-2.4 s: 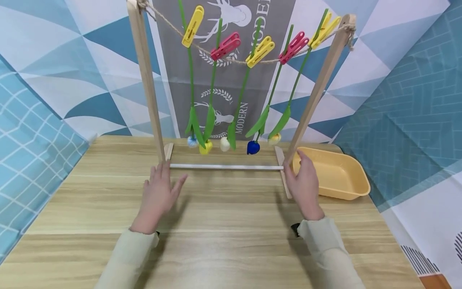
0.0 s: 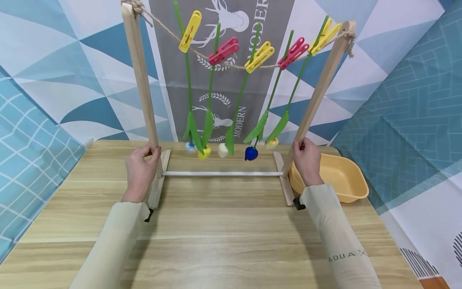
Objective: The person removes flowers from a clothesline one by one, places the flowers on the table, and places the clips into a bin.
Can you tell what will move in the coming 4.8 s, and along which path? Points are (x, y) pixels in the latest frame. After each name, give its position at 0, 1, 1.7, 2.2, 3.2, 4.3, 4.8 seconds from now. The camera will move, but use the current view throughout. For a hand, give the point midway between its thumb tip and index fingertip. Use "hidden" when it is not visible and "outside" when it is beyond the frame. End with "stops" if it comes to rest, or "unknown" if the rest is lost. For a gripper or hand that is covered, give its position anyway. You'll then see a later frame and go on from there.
left hand: (153, 147) (152, 147) (147, 151) (152, 149) (174, 111) (181, 92) (184, 87)
right hand: (293, 143) (293, 142) (299, 144) (295, 146) (251, 120) (211, 79) (199, 55)

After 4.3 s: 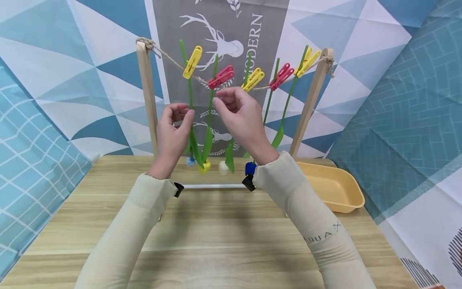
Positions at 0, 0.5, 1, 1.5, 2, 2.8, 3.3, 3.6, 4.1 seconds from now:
right hand: (210, 97) (200, 78) (192, 60) (189, 52) (189, 49) (189, 49) (188, 52) stops

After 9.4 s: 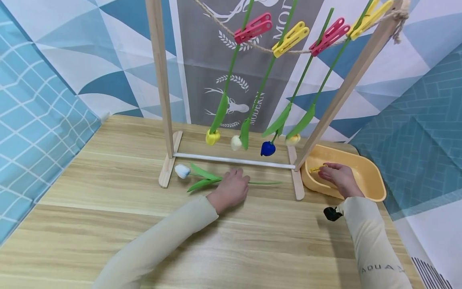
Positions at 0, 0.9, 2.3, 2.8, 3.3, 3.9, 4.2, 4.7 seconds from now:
left hand: (241, 186) (245, 188) (243, 187) (242, 187) (243, 187) (241, 187) (236, 186) (228, 183)
right hand: (320, 166) (320, 167) (313, 173) (315, 179) (316, 180) (314, 176) (315, 170) (313, 167)

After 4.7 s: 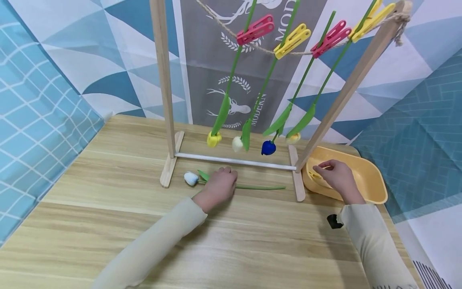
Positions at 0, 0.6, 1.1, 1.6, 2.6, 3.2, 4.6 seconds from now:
left hand: (229, 183) (212, 172) (196, 154) (194, 137) (212, 88) (224, 72) (231, 62)
right hand: (314, 168) (300, 165) (290, 160) (281, 147) (274, 104) (275, 60) (262, 20)

